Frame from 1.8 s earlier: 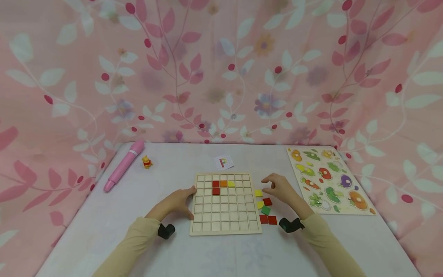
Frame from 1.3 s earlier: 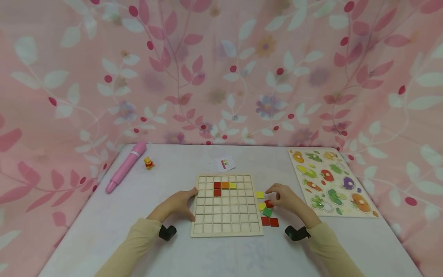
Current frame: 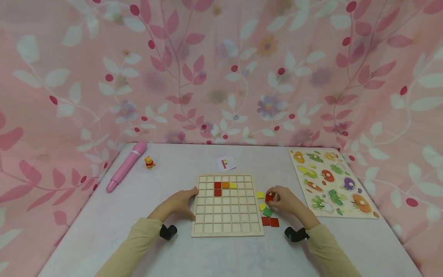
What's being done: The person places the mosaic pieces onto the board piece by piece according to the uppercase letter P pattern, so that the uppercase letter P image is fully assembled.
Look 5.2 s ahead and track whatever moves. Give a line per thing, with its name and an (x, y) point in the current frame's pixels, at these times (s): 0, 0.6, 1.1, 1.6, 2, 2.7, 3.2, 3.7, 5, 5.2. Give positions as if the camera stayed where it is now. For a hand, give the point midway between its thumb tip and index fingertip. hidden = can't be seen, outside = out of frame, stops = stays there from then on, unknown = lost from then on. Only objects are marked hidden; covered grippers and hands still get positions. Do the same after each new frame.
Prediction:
red square tile: (269, 197) (262, 192) (252, 188) (239, 191) (228, 196) (220, 200) stops
right hand: (266, 201) (259, 194) (249, 191) (236, 194) (224, 199) (216, 203) (215, 203) (214, 203) (239, 193) (248, 193)

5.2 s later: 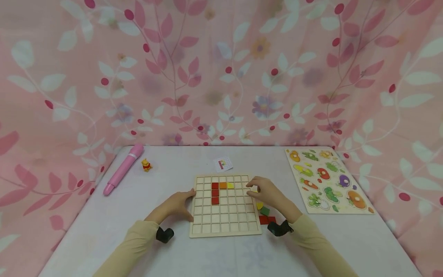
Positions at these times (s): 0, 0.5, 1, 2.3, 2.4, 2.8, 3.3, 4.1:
red square tile: (263, 220) (263, 220) (263, 220) (261, 211) (258, 207) (252, 202) (243, 199) (224, 205)
right hand: (245, 192) (258, 216) (259, 219) (257, 213) (255, 210) (248, 204) (239, 203) (219, 208)

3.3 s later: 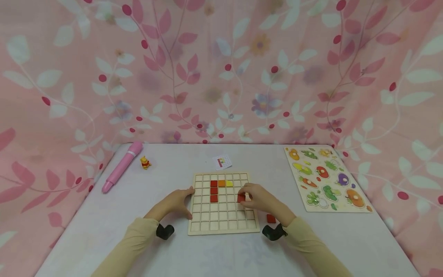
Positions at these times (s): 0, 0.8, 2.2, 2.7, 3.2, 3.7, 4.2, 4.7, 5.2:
red square tile: (242, 198) (222, 204) (214, 207) stops
right hand: (237, 201) (218, 206) (210, 210) (211, 211) (227, 208) (256, 199) (266, 210) (268, 218) (268, 222)

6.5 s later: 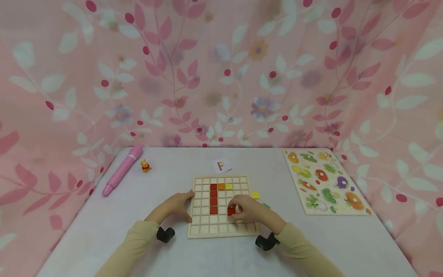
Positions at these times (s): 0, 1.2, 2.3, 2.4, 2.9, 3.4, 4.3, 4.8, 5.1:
red square tile: (231, 211) (215, 218) stops
right hand: (227, 214) (212, 222) (210, 222) (210, 222) (212, 219) (236, 208) (263, 211) stops

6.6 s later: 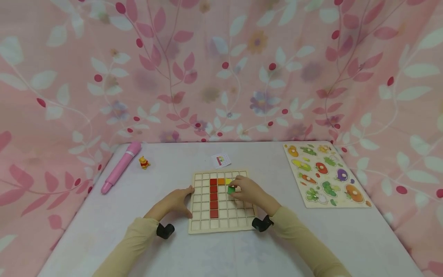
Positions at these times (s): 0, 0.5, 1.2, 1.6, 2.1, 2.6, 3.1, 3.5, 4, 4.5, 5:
green square tile: (231, 190) (224, 196) stops
yellow quarter-circle tile: (258, 200) (258, 200) (258, 200) (258, 200) (258, 200) (258, 200) (258, 200) (257, 202) (257, 201) (250, 195) (235, 195)
right hand: (228, 192) (221, 198) (219, 199) (218, 198) (220, 196) (246, 186) (255, 199) (256, 205) (256, 203) (247, 197) (232, 198)

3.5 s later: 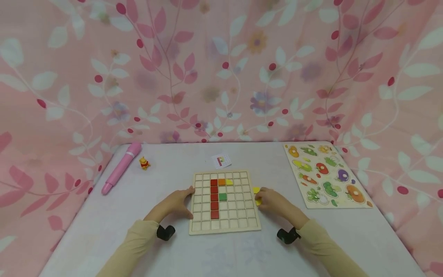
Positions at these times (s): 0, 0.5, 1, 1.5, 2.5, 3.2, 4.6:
yellow quarter-circle tile: (258, 202) (257, 201) (251, 195) (236, 196) (231, 196) stops
right hand: (256, 205) (257, 204) (247, 198) (233, 198) (235, 188) (256, 192) unknown

